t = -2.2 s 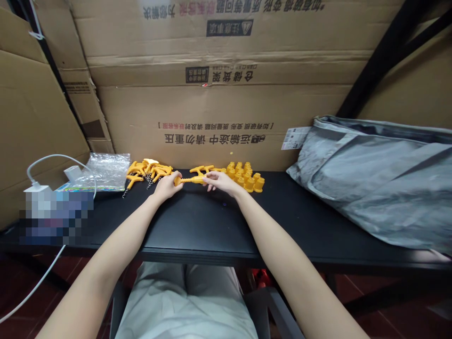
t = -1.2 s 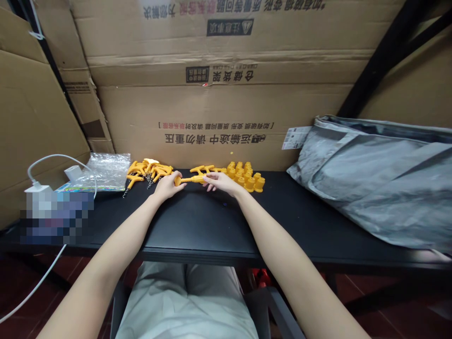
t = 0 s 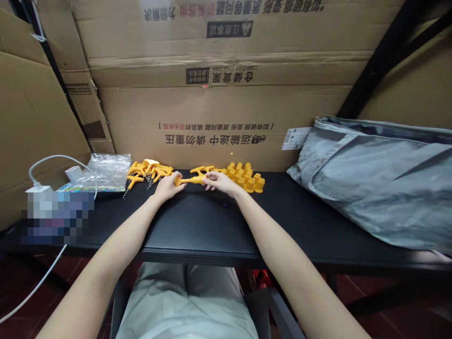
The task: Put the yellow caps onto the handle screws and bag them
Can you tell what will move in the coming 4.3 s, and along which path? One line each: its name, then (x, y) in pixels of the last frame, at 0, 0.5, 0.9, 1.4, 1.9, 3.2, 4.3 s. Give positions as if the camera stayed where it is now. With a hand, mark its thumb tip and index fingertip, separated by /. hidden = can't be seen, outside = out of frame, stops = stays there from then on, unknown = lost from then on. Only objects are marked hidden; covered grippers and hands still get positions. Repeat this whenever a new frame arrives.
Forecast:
yellow T-handle corkscrew: (181, 181) (181, 181) (182, 181) (182, 181) (182, 181) (189, 171) (191, 171)
right hand: (200, 180)/(201, 179) (201, 171)/(204, 185) (202, 171)/(204, 185) (204, 169)/(203, 186) (200, 176)/(198, 180) (194, 182)/(190, 176) (215, 172)/(211, 164)

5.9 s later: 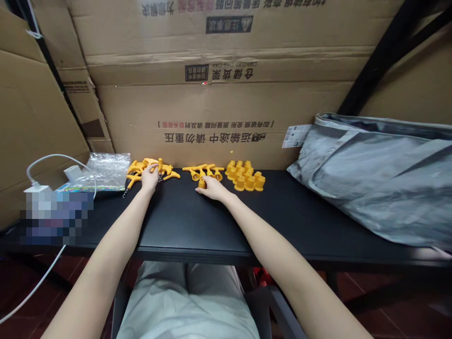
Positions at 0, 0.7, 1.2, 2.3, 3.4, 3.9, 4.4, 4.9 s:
yellow T-handle corkscrew: hidden (172, 173) (173, 173) (182, 180) stops
right hand: (197, 190)/(202, 187) (195, 190)/(195, 184) (192, 190)/(192, 186) (203, 183)/(201, 178) (201, 184)/(194, 177) (202, 180)/(202, 171) (201, 176)/(204, 176) (203, 172)/(203, 177)

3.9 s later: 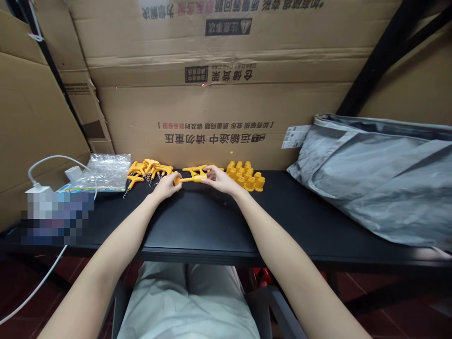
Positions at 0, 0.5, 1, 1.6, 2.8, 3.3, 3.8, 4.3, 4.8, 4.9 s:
right hand: (202, 181)/(202, 172) (201, 177)/(204, 177) (203, 173)/(203, 178) (203, 172)/(202, 176) (202, 180)/(202, 176) (200, 173)/(205, 184) (202, 170)/(206, 185) (203, 170)/(207, 186) (201, 174)/(200, 177) (201, 176)/(200, 178)

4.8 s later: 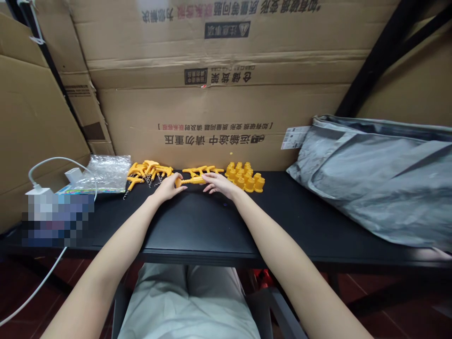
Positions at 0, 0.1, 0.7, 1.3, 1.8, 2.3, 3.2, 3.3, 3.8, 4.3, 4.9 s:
yellow T-handle corkscrew: (181, 182) (181, 182) (182, 182) (186, 167) stops
yellow plastic cap: (198, 180) (198, 180) (199, 180) (194, 172) (186, 179) stops
yellow T-handle corkscrew: hidden hidden hidden (171, 174) (171, 174) (170, 175) (170, 185) (171, 186) (173, 192) (173, 190) (176, 183)
yellow plastic cap: hidden hidden hidden hidden hidden hidden (232, 183) (230, 186) (214, 183) (208, 187) (207, 182)
left hand: (185, 187)/(182, 180) (185, 187)/(182, 180) (187, 188)/(185, 178) (174, 177)/(174, 172) (173, 185)/(174, 178) (168, 183)/(170, 182) (171, 175)/(170, 170) (172, 177)/(172, 173) (176, 188)/(176, 185) (175, 192)/(168, 190) (175, 184)/(174, 180)
right hand: (201, 174)/(200, 178) (200, 177)/(199, 179) (201, 174)/(201, 179) (192, 175)/(193, 169) (185, 182)/(185, 172) (193, 175)/(193, 167) (230, 180)/(232, 177) (227, 183)/(228, 180) (210, 189)/(214, 186) (209, 191)/(210, 188) (210, 187)/(209, 183)

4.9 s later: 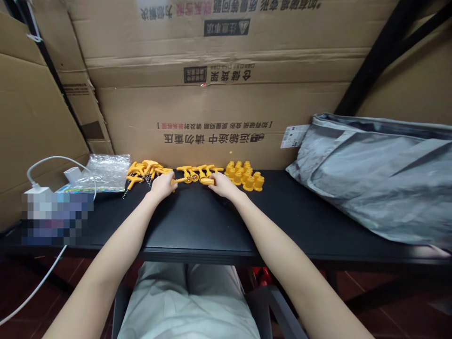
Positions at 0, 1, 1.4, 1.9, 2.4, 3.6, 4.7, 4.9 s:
left hand: (175, 183)/(173, 179) (183, 185)/(184, 178) (183, 187)/(184, 182) (182, 184)/(183, 179) (182, 185)/(183, 179) (186, 184)/(182, 178) stops
right hand: (210, 186)/(209, 182) (205, 185)/(200, 179) (203, 186)/(197, 179) (202, 175)/(206, 186) (201, 180)/(203, 180) (201, 175)/(205, 183) (201, 179)/(202, 181) (201, 177)/(202, 181)

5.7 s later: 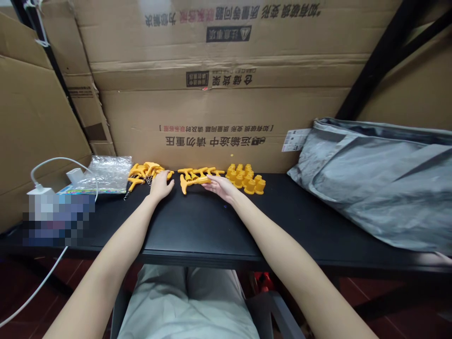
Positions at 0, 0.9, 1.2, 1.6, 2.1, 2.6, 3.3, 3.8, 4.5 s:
yellow T-handle corkscrew: (185, 184) (179, 170) (181, 172) (183, 171) (198, 171) stops
yellow T-handle corkscrew: hidden hidden hidden hidden (166, 174) (168, 177) (168, 186) (166, 179) (178, 184)
yellow plastic cap: hidden hidden hidden hidden hidden (230, 182) (205, 188) (206, 186) (208, 184)
left hand: (173, 180)/(172, 172) (170, 184)/(169, 179) (168, 185)/(165, 181) (172, 184)/(170, 177) (172, 184)/(172, 178) (173, 183)/(173, 178) (171, 184)/(164, 184) (168, 182)/(163, 180) (179, 187)/(179, 181)
right hand: (206, 176)/(206, 177) (181, 181)/(176, 179) (182, 182)/(180, 175) (181, 182)/(182, 173) (222, 174)/(222, 168) (229, 183)/(226, 181) (202, 193)/(206, 194) (208, 191)/(205, 185) (212, 188)/(210, 182)

